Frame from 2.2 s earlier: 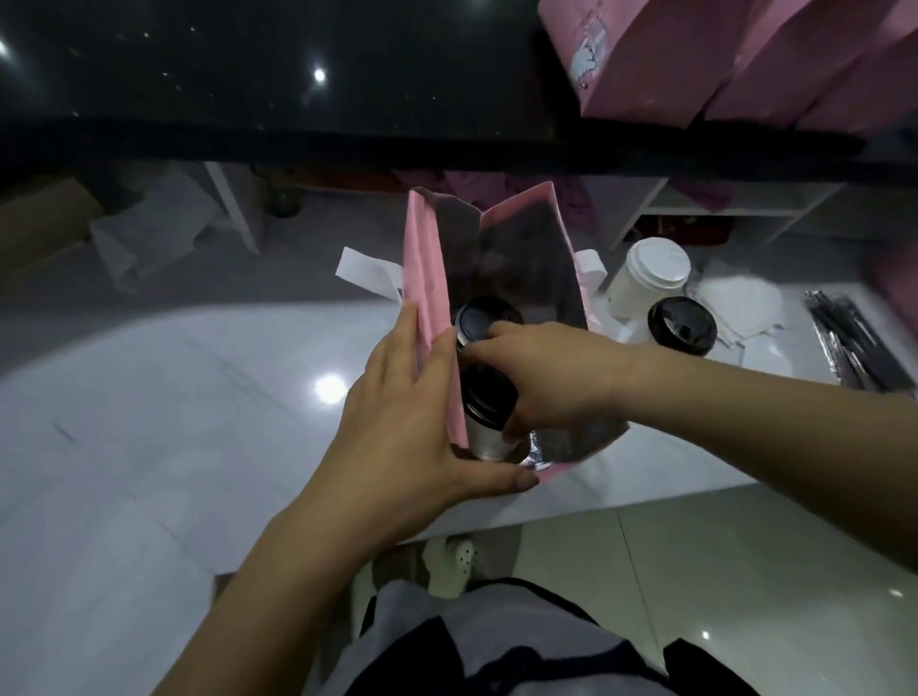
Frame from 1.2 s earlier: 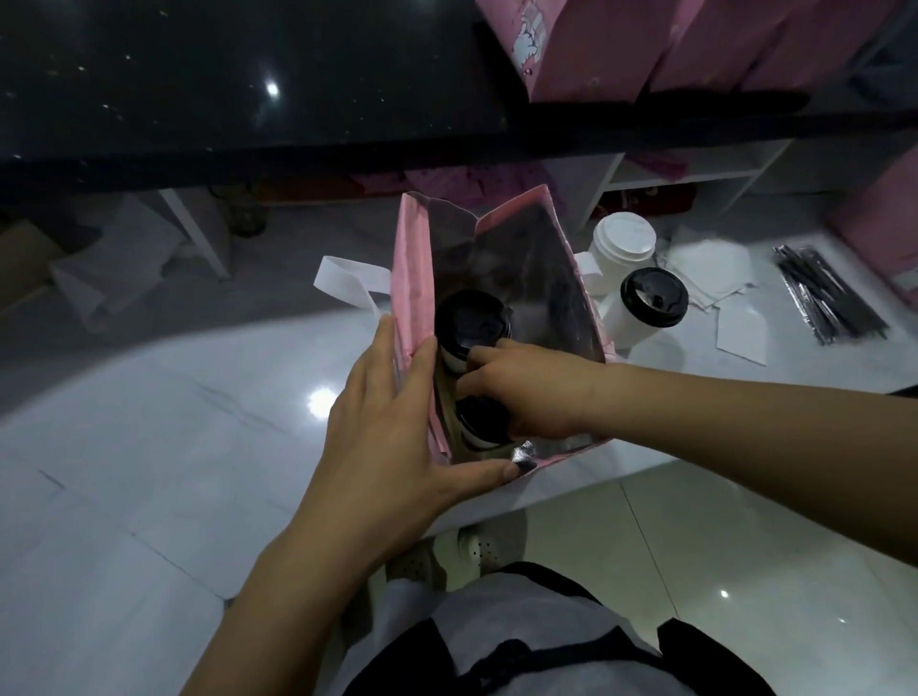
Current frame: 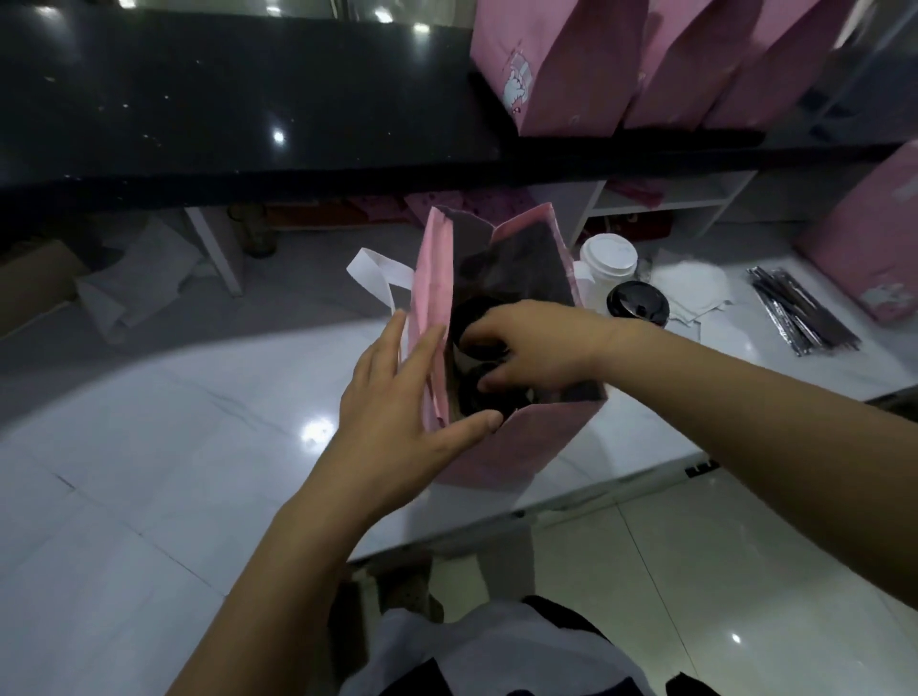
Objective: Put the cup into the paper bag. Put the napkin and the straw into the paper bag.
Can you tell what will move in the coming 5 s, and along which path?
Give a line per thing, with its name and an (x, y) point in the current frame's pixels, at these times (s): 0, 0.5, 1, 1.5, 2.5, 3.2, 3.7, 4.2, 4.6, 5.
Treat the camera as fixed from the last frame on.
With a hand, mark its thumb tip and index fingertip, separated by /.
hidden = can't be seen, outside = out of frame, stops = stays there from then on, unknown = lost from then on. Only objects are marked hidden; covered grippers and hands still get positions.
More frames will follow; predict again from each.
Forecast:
pink patterned bag with white handles: (505, 352) outside stops
white paper napkin: (684, 330) (684, 330) (684, 330) (684, 330) (700, 345) (767, 336) (860, 314) (892, 327) (884, 322) (879, 306)
white paper napkin: hidden hidden hidden hidden hidden hidden hidden (708, 287) (706, 281) (743, 266)
left hand: (498, 412)/(444, 310) (798, 480)/(738, 359) (870, 606)/(838, 507) (835, 419)/(810, 370) (768, 343)/(728, 315) (816, 323)/(823, 321) (870, 314)/(859, 297) (719, 302)/(703, 279) (716, 287)/(707, 289) (748, 272)/(745, 275)
right hand: (479, 386)/(466, 356) (762, 466)/(777, 392) outside outside outside/(903, 319) outside/(904, 302) (899, 297)/(903, 291) (906, 333)/(917, 320) (900, 324)/(910, 317) (901, 305)/(910, 298)

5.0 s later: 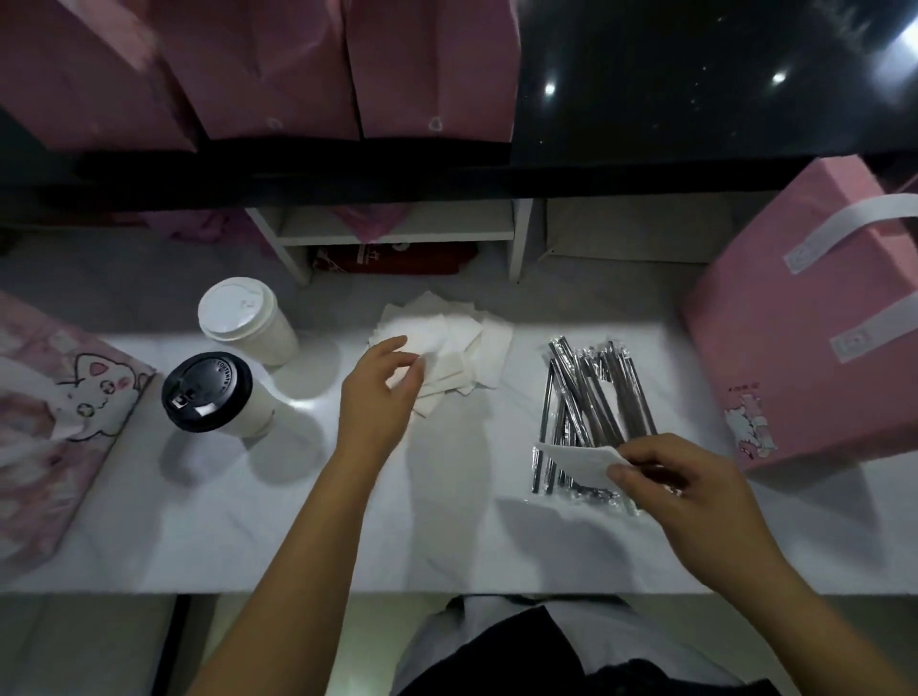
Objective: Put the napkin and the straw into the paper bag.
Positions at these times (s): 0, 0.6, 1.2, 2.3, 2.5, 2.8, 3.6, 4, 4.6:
white paper napkin: (585, 464) (671, 459) (679, 470) (502, 440) (499, 445) (493, 458) (517, 507) (571, 503) (652, 501)
white paper napkin: (419, 349) (670, 453) (676, 466) (503, 437) (499, 442) (493, 455) (518, 504) (571, 500) (654, 499)
pair of wrapped black straws: hidden hidden hidden (597, 411) (596, 419) (580, 401) (517, 498) (570, 496) (642, 495)
left hand: (421, 359)/(426, 361) (614, 435)/(633, 422) (638, 471)/(635, 448) (466, 436)/(476, 421) (465, 437)/(477, 424) (458, 445)/(470, 431) (492, 472)/(508, 469) (542, 475)/(559, 467) (606, 493)/(610, 477)
right hand: (611, 474)/(607, 469) (704, 453)/(703, 446) (693, 452)/(699, 412) (631, 441)/(623, 435) (631, 445)/(630, 440) (602, 433)/(603, 425) (532, 513)/(528, 504) (570, 498)/(565, 494) (690, 514)/(687, 515)

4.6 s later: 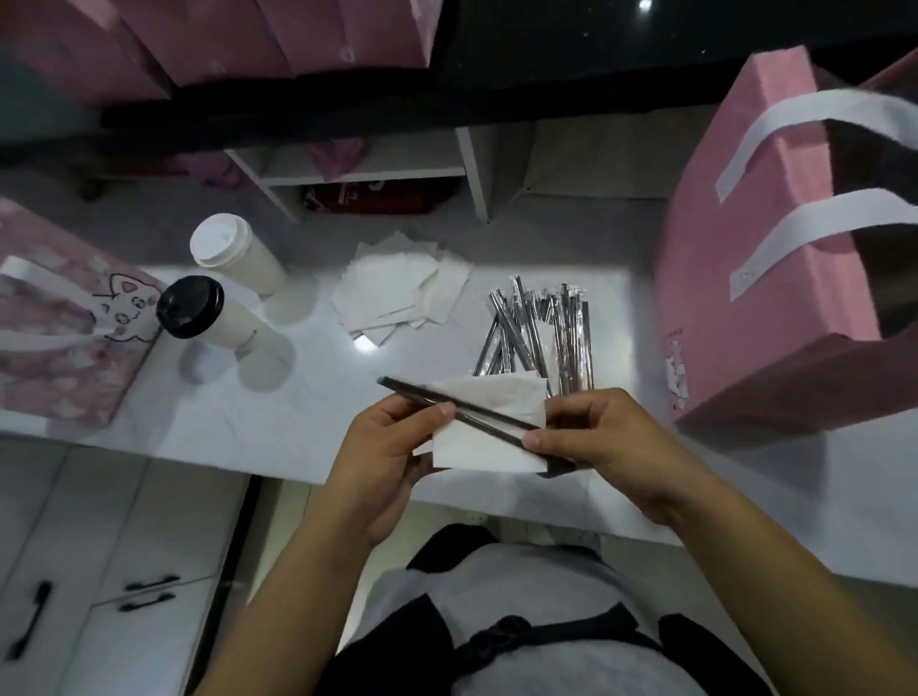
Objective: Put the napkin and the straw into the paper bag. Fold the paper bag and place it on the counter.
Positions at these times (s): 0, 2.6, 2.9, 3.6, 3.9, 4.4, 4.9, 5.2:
pink patterned bag with white handles: (65, 319) hidden hidden (12, 319) (5, 307) outside outside outside
white paper napkin: (489, 423) hidden hidden outside outside hidden hidden hidden
white paper napkin: (489, 420) hidden hidden outside outside hidden hidden hidden
pair of wrapped black straws: (473, 415) hidden hidden outside outside hidden hidden hidden

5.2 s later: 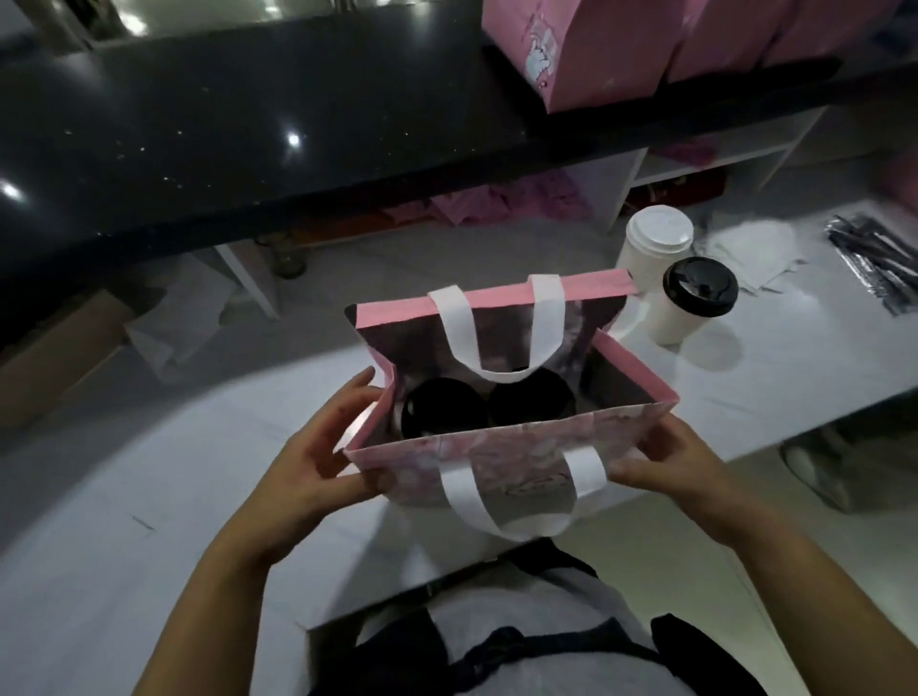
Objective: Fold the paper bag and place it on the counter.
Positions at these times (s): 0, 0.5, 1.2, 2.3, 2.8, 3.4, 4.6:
pink patterned bag with white handles: (505, 402) (503, 401) (507, 426) (501, 445) (502, 438) (513, 431) (538, 469)
left hand: (397, 475)/(396, 387) (409, 412)/(418, 359) (393, 391)/(444, 329) (425, 413)/(443, 275) (409, 381)/(417, 340) (409, 383)/(404, 328) (406, 343)/(421, 333)
right hand: (605, 472)/(585, 415) (591, 393)/(573, 358) (592, 381)/(580, 351) (594, 389)/(581, 353) (591, 371)/(589, 344) (641, 412)/(622, 390) (625, 357)/(618, 328)

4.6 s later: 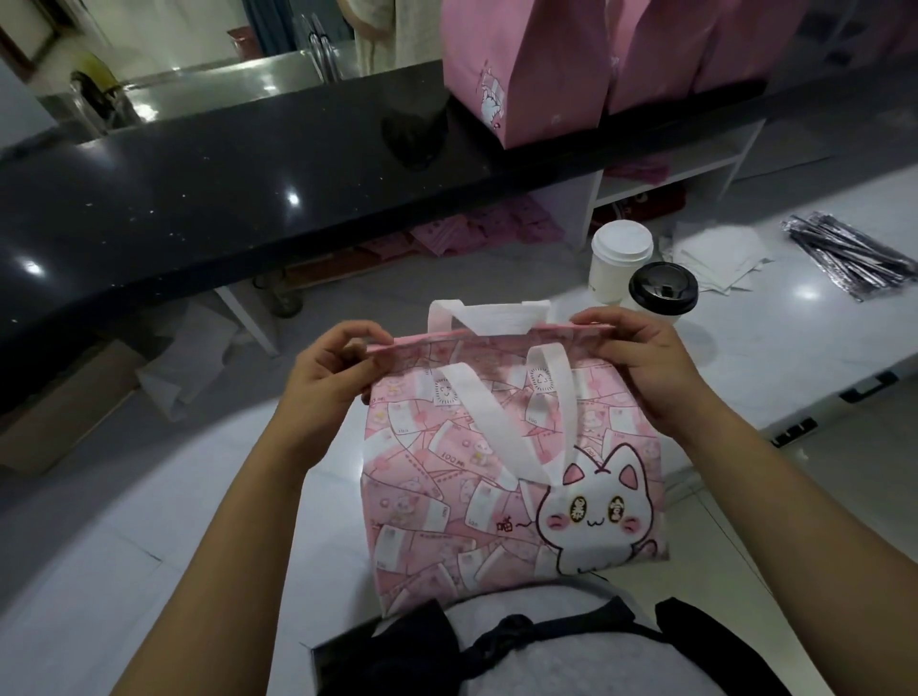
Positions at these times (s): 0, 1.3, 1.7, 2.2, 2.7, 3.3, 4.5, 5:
pink patterned bag with white handles: (514, 459) (479, 413) (478, 419) (492, 429) (498, 421) (476, 367) (488, 344) (491, 332)
left hand: (383, 353)/(394, 341) (370, 378)/(375, 369) (435, 377)/(435, 368) (391, 385)/(404, 371) (380, 387)/(391, 375) (465, 417)/(441, 404) (457, 451)/(460, 459) (384, 350)/(371, 335)
right hand: (588, 351)/(575, 324) (581, 359)/(575, 351) (522, 375)/(524, 383) (539, 366)/(546, 372) (595, 346)/(583, 355) (509, 254)/(483, 241) (582, 408)/(604, 421) (583, 399)/(583, 387)

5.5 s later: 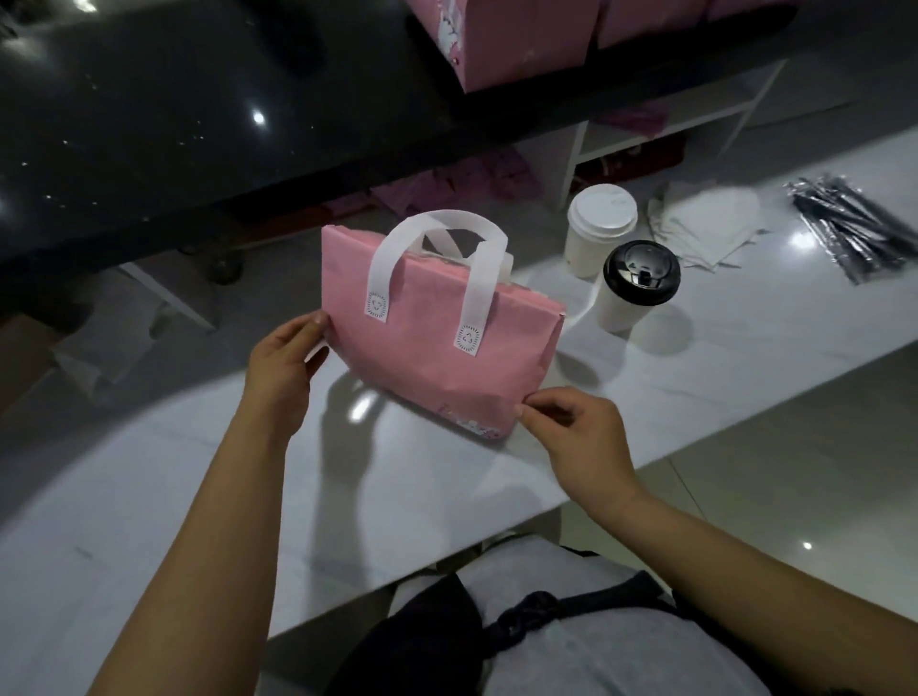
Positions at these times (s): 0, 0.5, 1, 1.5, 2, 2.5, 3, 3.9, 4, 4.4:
pink patterned bag with white handles: (438, 330) (440, 354) (479, 357) (476, 351) (448, 365) (438, 365) (398, 343) (361, 51) (372, 67) (370, 32)
left hand: (323, 318)/(333, 316) (326, 362)/(329, 352) (395, 451)/(407, 450) (336, 404)/(348, 335) (369, 487)/(398, 459) (370, 408)/(403, 400) (311, 399)/(354, 371) (283, 54)/(288, 42) (369, 134)/(291, 57) (388, 141)/(290, 6)
right hand: (516, 406)/(517, 403) (542, 418)/(539, 421) (613, 322)/(590, 328) (530, 433)/(520, 407) (539, 375)/(518, 388) (508, 367)/(479, 367) (477, 358)/(447, 334) (427, 95)/outside (433, 105)/(448, 7) (425, 31)/outside

